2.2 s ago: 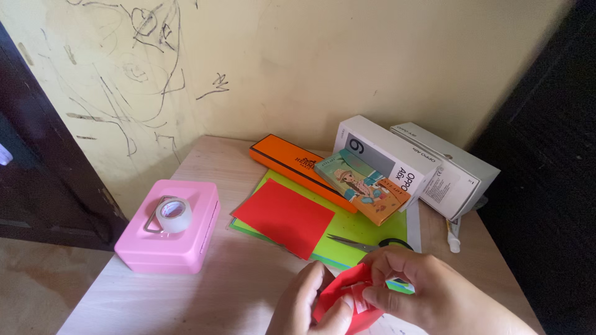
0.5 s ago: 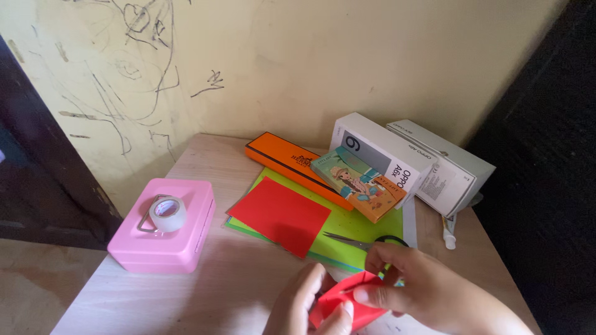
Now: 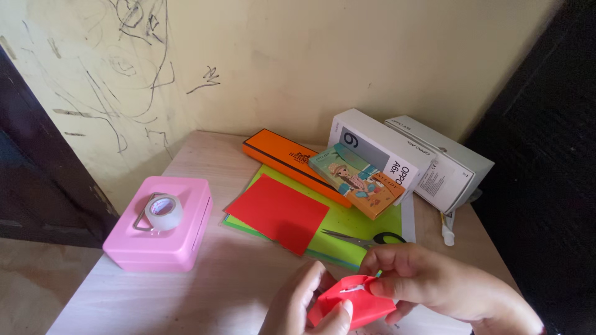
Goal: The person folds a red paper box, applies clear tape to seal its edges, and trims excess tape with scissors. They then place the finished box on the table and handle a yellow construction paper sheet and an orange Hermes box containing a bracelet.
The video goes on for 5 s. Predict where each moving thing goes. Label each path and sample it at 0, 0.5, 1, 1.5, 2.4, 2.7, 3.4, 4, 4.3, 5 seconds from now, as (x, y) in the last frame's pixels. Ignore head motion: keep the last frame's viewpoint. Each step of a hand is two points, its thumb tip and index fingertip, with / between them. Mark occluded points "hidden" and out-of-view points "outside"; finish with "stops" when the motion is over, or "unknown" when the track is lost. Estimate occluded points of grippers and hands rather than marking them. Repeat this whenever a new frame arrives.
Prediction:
red paper-wrapped box: (352, 302) (348, 301) (350, 301) (333, 286) (324, 277) (324, 278) (322, 284) (321, 286) (322, 285) (326, 283)
left hand: (342, 306)/(341, 278) (347, 310)/(334, 277) (345, 302)/(345, 272) (328, 287)/(324, 259) (311, 272)/(312, 259) (309, 263)/(309, 262) (314, 289)/(312, 259) (314, 292)/(310, 267) (316, 290)/(310, 273) (326, 310)/(326, 278)
right hand: (372, 291)/(355, 288) (350, 289)/(351, 278) (370, 295)/(376, 290) (349, 308)/(333, 257) (345, 302)/(329, 254) (346, 302)/(326, 255) (343, 301)/(323, 253) (353, 300)/(326, 263) (345, 297)/(328, 273) (345, 269)/(336, 258)

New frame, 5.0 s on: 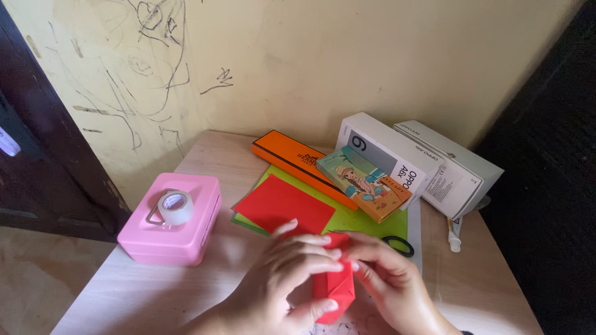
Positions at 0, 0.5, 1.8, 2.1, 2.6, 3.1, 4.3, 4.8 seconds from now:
roll of clear tape: (175, 207) (175, 207) (177, 212) (207, 194) (315, 208) (308, 212) (283, 220) (282, 201)
black-handled scissors: (387, 245) (387, 245) (387, 245) (387, 245) (387, 245) (387, 245) (387, 245) (374, 251)
left hand: (332, 307)/(334, 276) (342, 311)/(339, 278) (188, 225)/(183, 177) (219, 209)/(215, 168) (323, 234)/(312, 178) (318, 238)/(307, 185) (304, 232)/(312, 194) (290, 215)/(290, 175)
right hand: (351, 269)/(343, 258) (360, 283)/(340, 254) (378, 262)/(357, 224) (368, 242)/(361, 207) (337, 226)/(331, 189) (334, 212)/(331, 206) (326, 192)/(347, 183) (398, 268)/(397, 251)

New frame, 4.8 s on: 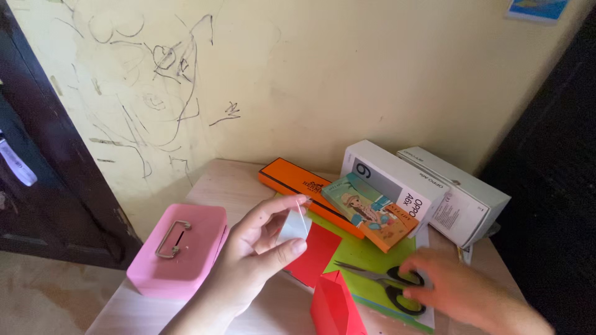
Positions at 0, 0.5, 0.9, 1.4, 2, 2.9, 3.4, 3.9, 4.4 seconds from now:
red paper-wrapped box: (336, 306) (336, 306) (336, 306) (336, 306) (336, 306) (336, 306) (336, 306) (336, 306) (339, 319)
roll of clear tape: (293, 231) (295, 234) (300, 249) (304, 253) (306, 256) (192, 230) stops
black-handled scissors: (384, 279) (397, 279) (417, 265) (371, 254) (378, 256) (365, 280) stops
left hand: (301, 244)/(301, 204) (295, 254)/(302, 207) (303, 263)/(310, 211) (312, 268)/(317, 216) (312, 270)/(318, 218) (281, 237)/(261, 172) outside/(353, 237) (326, 302)/(333, 235) (338, 313)/(321, 292)
right hand: (409, 297)/(407, 279) (423, 302)/(420, 288) (441, 318)/(418, 274) (382, 302)/(398, 270) (381, 289)/(412, 271) (378, 268)/(382, 244) (375, 230)/(360, 239) (415, 225)/(401, 217) (366, 314)/(369, 230)

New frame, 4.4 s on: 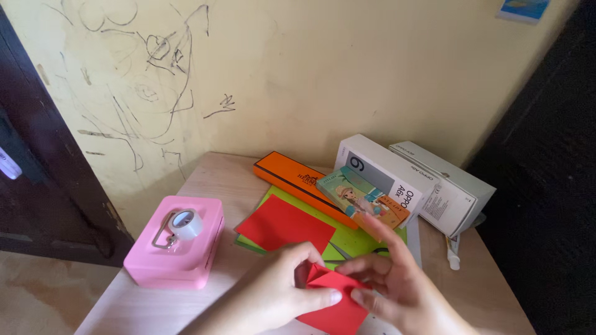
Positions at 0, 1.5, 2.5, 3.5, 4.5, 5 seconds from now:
red paper-wrapped box: (335, 301) (356, 295) (361, 298) (351, 301) (354, 303) (353, 306)
left hand: (333, 299)/(316, 280) (351, 276)/(342, 277) (348, 279)/(347, 280) (337, 289)/(330, 286) stops
right hand: (360, 299)/(363, 220) (378, 262)/(365, 273) (369, 282)/(363, 283) (360, 282)/(353, 278) (345, 292)/(354, 282) (347, 291)/(360, 268)

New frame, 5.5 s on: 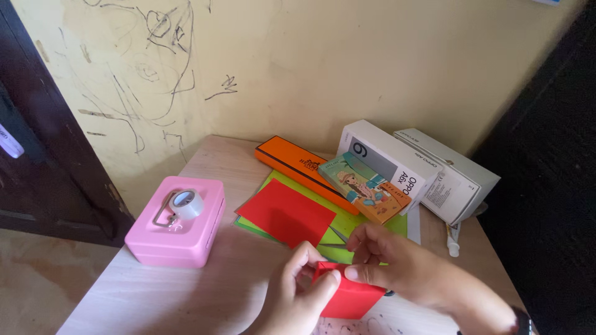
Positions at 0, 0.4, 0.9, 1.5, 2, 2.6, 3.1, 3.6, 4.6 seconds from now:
red paper-wrapped box: (348, 293) (347, 292) (342, 291) (343, 293) (341, 291) (333, 276) (321, 262) (309, 279) (320, 290)
black-handled scissors: (344, 245) (344, 245) (344, 245) (344, 245) (344, 245) (344, 245) (362, 258) (408, 223) (358, 245)
left hand: (335, 277)/(326, 275) (332, 274)/(322, 276) (330, 275)/(319, 276) (330, 282)/(333, 264) (344, 308)/(328, 269) (335, 296)/(332, 260) (315, 287)/(331, 254) (316, 319)/(313, 248) (330, 327)/(313, 254)
right hand: (347, 273)/(351, 260) (340, 267)/(347, 253) (339, 258)/(345, 255) (359, 259)/(349, 250) (359, 245)/(349, 244) (374, 227)/(371, 214) (361, 279)/(369, 245) (393, 230)/(383, 220) (341, 256)/(334, 252)

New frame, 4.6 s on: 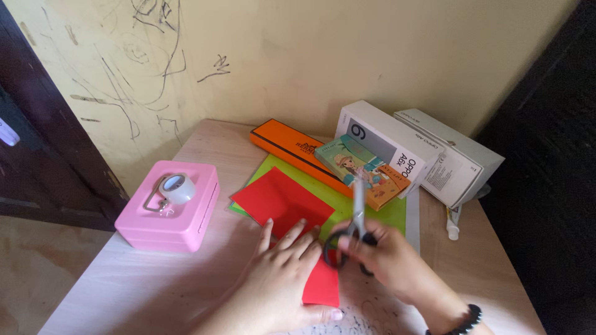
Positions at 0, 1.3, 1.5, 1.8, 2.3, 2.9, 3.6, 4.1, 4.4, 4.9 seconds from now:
red paper-wrapped box: (319, 277) (326, 284) (327, 284) (321, 264) (312, 243) (337, 258) (333, 258) (338, 251) (341, 259) (344, 264)
black-handled scissors: (357, 231) (388, 232) (400, 219) (400, 208) (365, 257) (374, 291) (374, 291) (374, 291) (374, 291) hidden
red paper sheet: (282, 201) (282, 201) (282, 201) (282, 201) (266, 198) (258, 216) (256, 229) (266, 235) stops
left hand: (329, 314)/(312, 241) (335, 320)/(328, 244) (334, 322)/(330, 245) (333, 309)/(323, 228) (339, 274)/(292, 209) (326, 264)/(323, 243) (318, 250)/(312, 214) (291, 223)/(298, 207) (327, 269)/(323, 226) (341, 284)/(333, 238)
right hand: (340, 243)/(334, 238) (366, 256)/(357, 243) (378, 242)/(372, 227) (382, 224)/(375, 206) (344, 300)/(342, 243) (358, 272)/(347, 227) (349, 255)/(341, 235) (361, 240)/(348, 234) (357, 238)/(345, 224) (368, 227)/(358, 222)

